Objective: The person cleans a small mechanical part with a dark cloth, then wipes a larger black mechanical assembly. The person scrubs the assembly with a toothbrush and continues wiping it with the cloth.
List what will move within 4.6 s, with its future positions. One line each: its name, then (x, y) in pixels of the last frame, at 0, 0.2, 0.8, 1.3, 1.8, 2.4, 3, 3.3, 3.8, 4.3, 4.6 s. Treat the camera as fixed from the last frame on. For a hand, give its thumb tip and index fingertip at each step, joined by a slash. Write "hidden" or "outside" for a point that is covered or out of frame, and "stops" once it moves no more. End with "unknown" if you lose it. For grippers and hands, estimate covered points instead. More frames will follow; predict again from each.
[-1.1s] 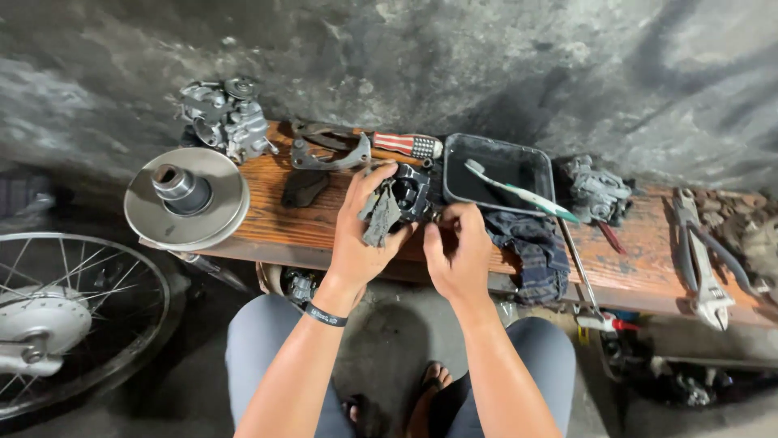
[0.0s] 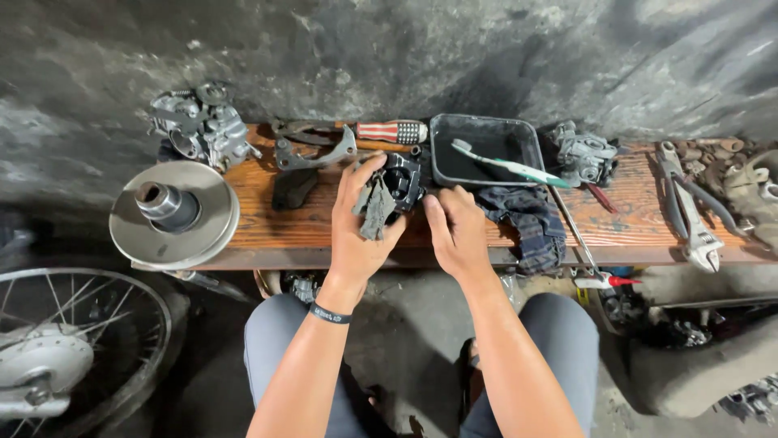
left hand: (404, 207)/(383, 155) (405, 211)/(382, 159) (410, 209)/(380, 156) (408, 209)/(374, 154) (413, 215)/(388, 160) (422, 218)/(395, 162) (414, 212)/(384, 158) stops
right hand: (431, 200)/(434, 218) (426, 202)/(431, 214) (434, 205)/(435, 204) (419, 209)/(434, 211) (425, 212)/(438, 204) (426, 218)/(440, 201) (431, 211)/(436, 206) (426, 213)/(434, 214) (422, 213)/(434, 210) (425, 215)/(433, 206) (424, 212)/(436, 191)

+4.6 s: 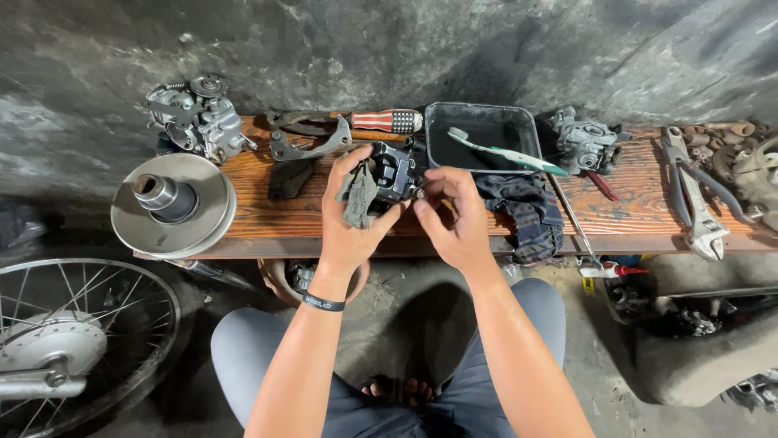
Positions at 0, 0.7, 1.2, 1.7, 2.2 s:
black brake caliper assembly: (389, 173) (389, 173) (388, 172) (391, 175) (347, 172)
small grey rag: (359, 196) (359, 196) (357, 196) (363, 198) (331, 199)
left hand: (402, 202)/(368, 147) (400, 205)/(369, 149) (397, 205)/(367, 148) (399, 205)/(374, 151) (363, 195)/(330, 151)
right hand: (415, 201)/(428, 180) (412, 202)/(424, 192) (412, 200)/(418, 190) (413, 201)/(423, 194) (482, 173)/(468, 169)

